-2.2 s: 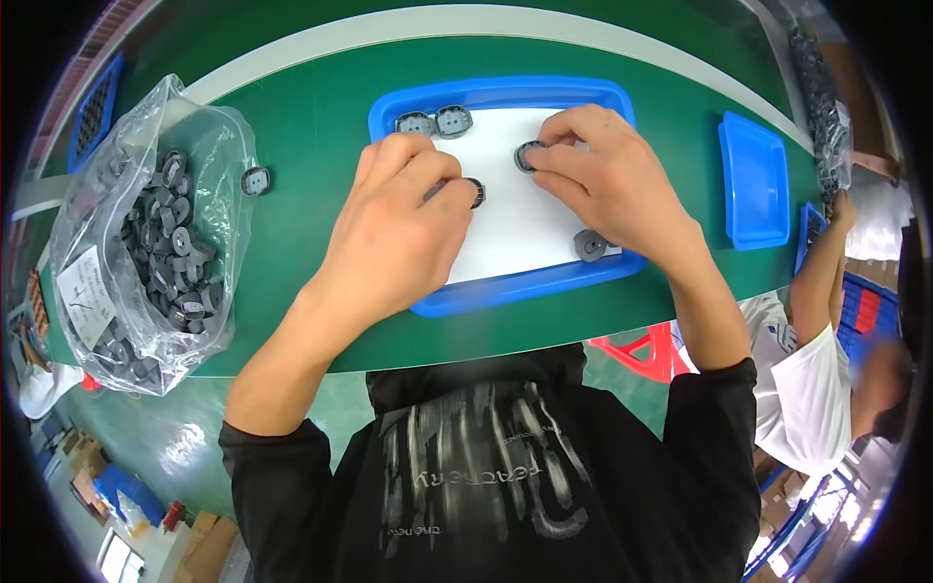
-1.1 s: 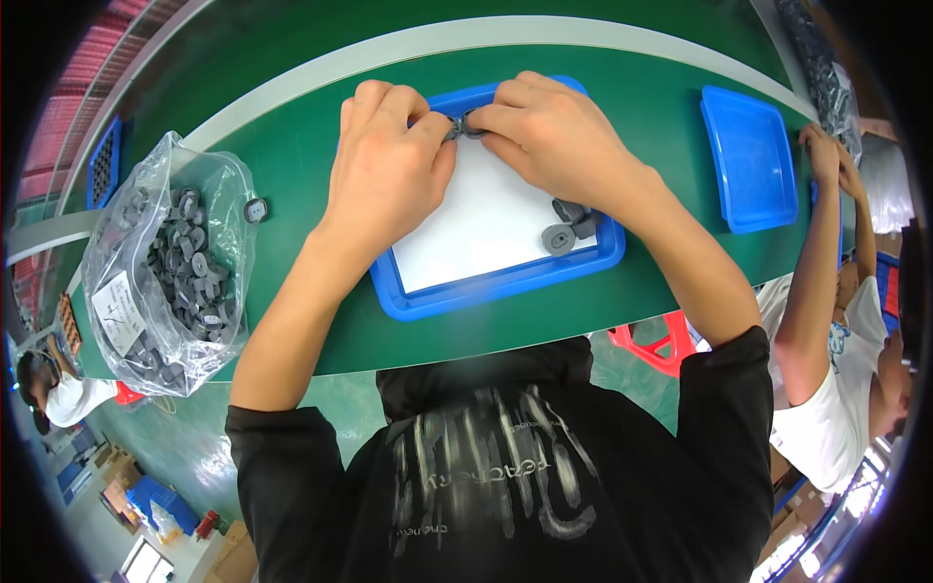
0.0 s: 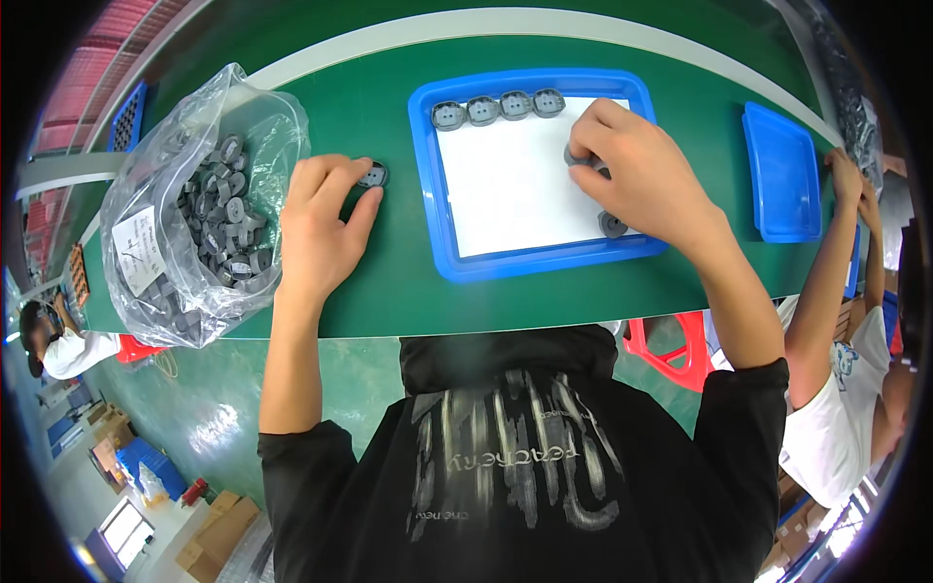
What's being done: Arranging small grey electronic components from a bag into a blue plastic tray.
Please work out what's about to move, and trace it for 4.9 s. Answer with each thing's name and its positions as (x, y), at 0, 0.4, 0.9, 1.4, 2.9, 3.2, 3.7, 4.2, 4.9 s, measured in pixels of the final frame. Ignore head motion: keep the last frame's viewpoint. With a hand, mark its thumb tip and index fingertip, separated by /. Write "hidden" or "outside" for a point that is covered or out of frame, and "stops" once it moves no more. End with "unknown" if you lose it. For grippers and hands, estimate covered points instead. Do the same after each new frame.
grey round component: (373, 175) (355, 175) (350, 167) (431, 159) hidden (451, 141) stops
grey round component: (580, 154) (585, 127) (577, 102) stops
grey round component: (612, 223) (612, 223) (612, 223) (612, 223) (612, 223) (612, 223) (612, 223) (600, 216) (518, 154)
grey round component: (634, 214) (634, 214) (634, 214) (634, 214) (634, 214) (632, 193) (602, 176) (601, 167) (563, 153)
left hand: (368, 196)/(366, 167) (361, 182)/(352, 159) (350, 186)/(346, 173) (417, 182)/(421, 167) (529, 199)/(522, 175) (606, 224)/(599, 202) (565, 206)/(556, 181) (585, 217)/(571, 195) (507, 176)/(505, 162)
right hand: (579, 166)/(589, 155) (590, 140)/(592, 131) (591, 112)/(589, 108) (632, 190)/(617, 163) (654, 197)/(638, 166) (645, 195)/(630, 181) (613, 187)/(604, 161) (610, 186)/(606, 169) (578, 166)/(567, 154)

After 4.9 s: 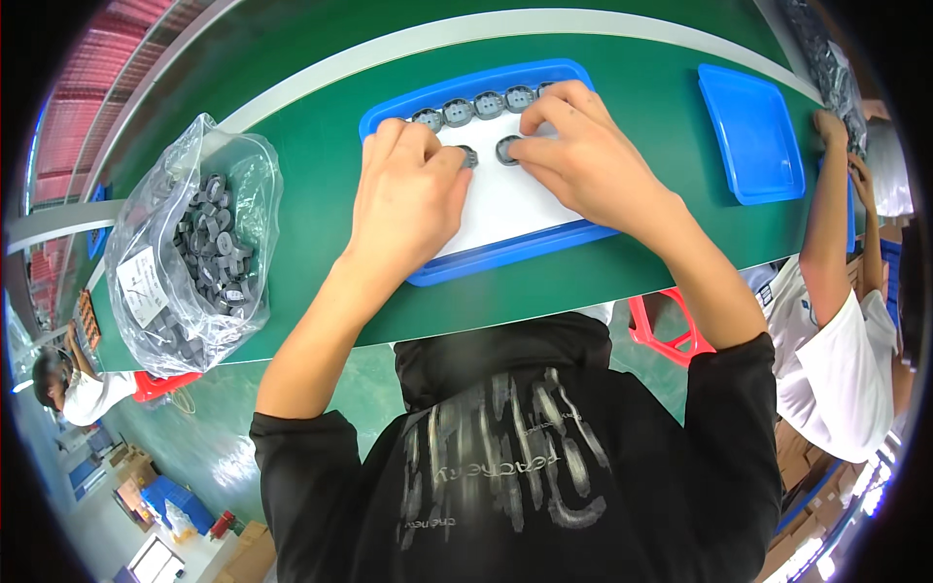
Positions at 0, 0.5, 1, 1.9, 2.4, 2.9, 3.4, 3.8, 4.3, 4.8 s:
grey round component: (464, 157) (441, 147) stops
grey round component: (510, 150) (468, 139) stops
grey round component: hidden hidden hidden hidden hidden hidden (348, 225) (332, 229) (512, 142) (496, 127)
grey round component: hidden hidden hidden hidden hidden (627, 140) (688, 194) (661, 188) (542, 146) (524, 120)
left hand: (464, 180)/(459, 168) (438, 165)/(435, 151) (344, 172)/(334, 152) (257, 246)/(248, 232) (221, 242)/(211, 239) (190, 272)/(185, 251) (364, 248)/(354, 237) (330, 252)/(326, 231) (502, 161)/(508, 152) (486, 147)/(492, 137)
right hand: (532, 161)/(518, 150) (488, 152)/(477, 143) (560, 124)/(546, 107) (259, 193)/(233, 194) (251, 172)/(245, 162) (641, 142)/(622, 127) (694, 215)/(693, 199) (671, 209)/(669, 191) (564, 160)/(557, 148) (542, 135)/(536, 124)

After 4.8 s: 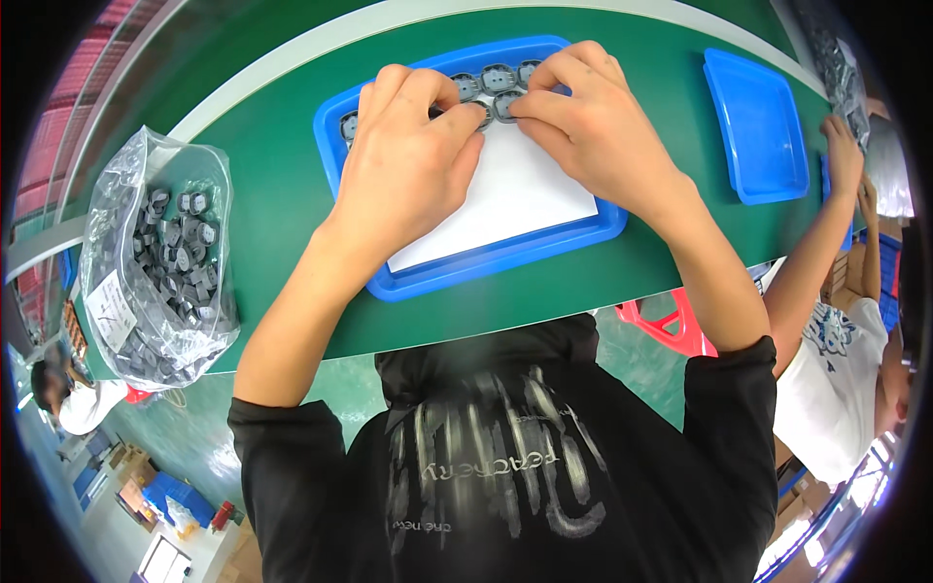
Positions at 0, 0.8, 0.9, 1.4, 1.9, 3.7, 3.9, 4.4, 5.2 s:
grey round component: hidden hidden hidden hidden (649, 150) (546, 100) stops
grey round component: hidden hidden hidden hidden (282, 244) (461, 190) (462, 217) (426, 165) (415, 166)
grey round component: hidden hidden hidden hidden (296, 206) (382, 190) (391, 189) (386, 175) (378, 179)
left hand: (465, 137)/(471, 126) (197, 232)/(190, 227) (187, 232)/(178, 228) (159, 244)/(149, 224) (282, 264)/(278, 249) (383, 218)/(382, 208) (384, 216)/(386, 205) (378, 201)/(385, 181) (184, 272)/(177, 250)
right hand: (530, 122)/(523, 110) (215, 201)/(207, 195) (218, 192)/(212, 182) (652, 125)/(661, 115) (660, 172)/(657, 151) (454, 204)/(472, 188) (468, 228)/(471, 208) (451, 181)/(438, 164) (208, 225)/(195, 224)

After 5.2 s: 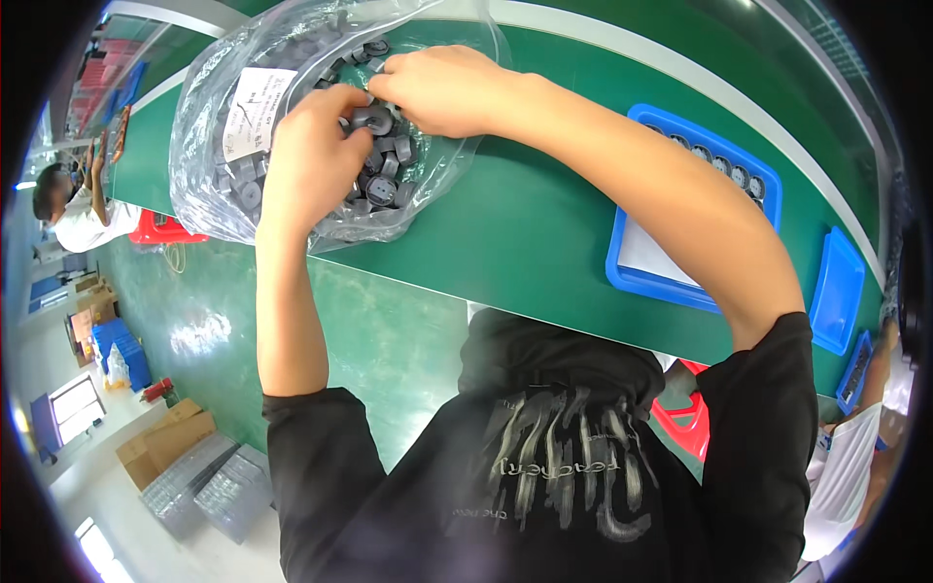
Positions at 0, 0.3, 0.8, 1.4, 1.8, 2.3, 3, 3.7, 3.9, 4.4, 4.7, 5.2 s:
grey round component: hidden (508, 71) (683, 252) (655, 228) (653, 221) (656, 221) stops
grey round component: hidden hidden hidden hidden hidden hidden (522, 203) (522, 213) (581, 235) (621, 234) (626, 240) (626, 240)
grey round component: hidden hidden hidden hidden hidden hidden (720, 204) (679, 255) (676, 256) (647, 244) (650, 246) (656, 249)
left hand: (358, 133)/(362, 107) (321, 125)/(324, 103) (552, 203)/(558, 185) (611, 236)/(632, 226) (608, 222)/(626, 210) (373, 122)/(370, 105) (527, 213)/(532, 192) (503, 229)/(524, 219) (562, 245)/(581, 238) (607, 246)/(621, 239) (481, 162)/(485, 140) (385, 120)/(381, 106)
right hand: (411, 108)/(393, 98) (515, 91)/(516, 66) (684, 274)/(684, 253) (669, 250)/(661, 230) (671, 244)/(664, 217) (393, 87)/(384, 74) (714, 227)/(709, 199) (690, 274)/(686, 260) (683, 278)/(682, 258) (662, 268)/(660, 251) (640, 225)/(633, 199) (465, 70)/(454, 56)

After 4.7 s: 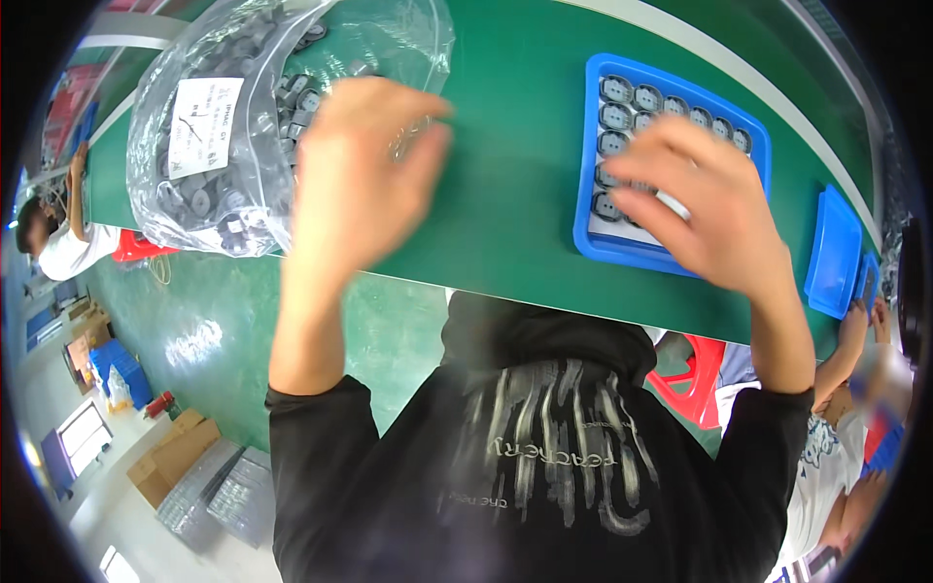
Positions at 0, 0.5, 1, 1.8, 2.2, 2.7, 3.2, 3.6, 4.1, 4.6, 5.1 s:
grey round component: hidden (316, 107) (479, 168) (663, 165) (662, 159) (662, 160) (665, 166) stops
grey round component: hidden hidden (721, 206) (697, 192) (688, 170) hidden hidden hidden hidden hidden (689, 177)
grey round component: hidden hidden hidden hidden hidden hidden hidden hidden (279, 138) (484, 185) hidden
grey round component: hidden hidden hidden hidden hidden hidden hidden hidden (362, 99) (427, 56) hidden
left hand: (427, 141)/(429, 116) (321, 110)/(316, 96) (469, 180)/(471, 152) (655, 177)/(660, 172) (648, 167)/(660, 151) (306, 139)/(305, 122) (320, 139)/(318, 107) (338, 107)/(338, 80) (297, 143)/(290, 109) (485, 192)/(489, 167) (463, 167)/(459, 156)
right hand: (613, 193)/(603, 165) (404, 44)/(392, 31) (708, 213)/(717, 192) (697, 212)/(697, 197) (689, 187)/(689, 174) (671, 186)/(671, 171) (660, 173)/(652, 158) (415, 99)/(389, 75) (385, 97)/(364, 87) (414, 86)/(402, 59) (728, 245)/(737, 235)

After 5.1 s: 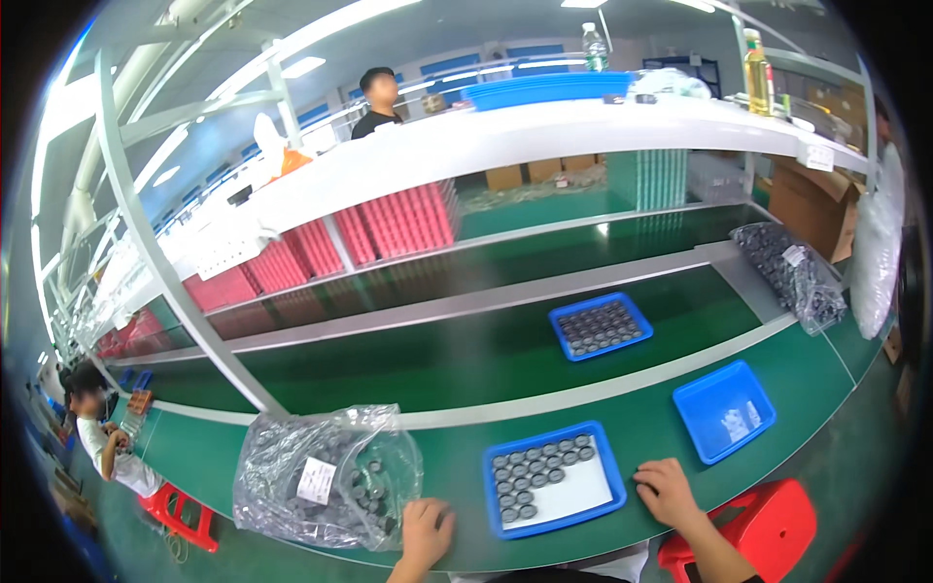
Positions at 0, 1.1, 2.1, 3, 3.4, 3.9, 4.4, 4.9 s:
grey round component: hidden hidden (452, 513) (581, 468) stops
grey round component: hidden hidden (653, 476) (599, 464) stops
grey round component: hidden hidden hidden hidden hidden hidden (400, 490) (465, 514)
grey round component: hidden hidden hidden hidden hidden hidden (546, 419) (663, 466)
left hand: (450, 516)/(446, 510) (452, 520)/(450, 510) (452, 522)/(453, 514) (579, 479)/(580, 472) (442, 486)/(442, 475) (389, 494)/(383, 481) (405, 499)/(401, 486) (459, 524)/(456, 509)
right hand: (638, 487)/(637, 477) (643, 485)/(644, 478) (657, 485)/(657, 477) (607, 474)/(604, 468) (607, 455)/(602, 444) (384, 469)/(373, 461) (545, 420)/(544, 414) (668, 481)/(663, 469)

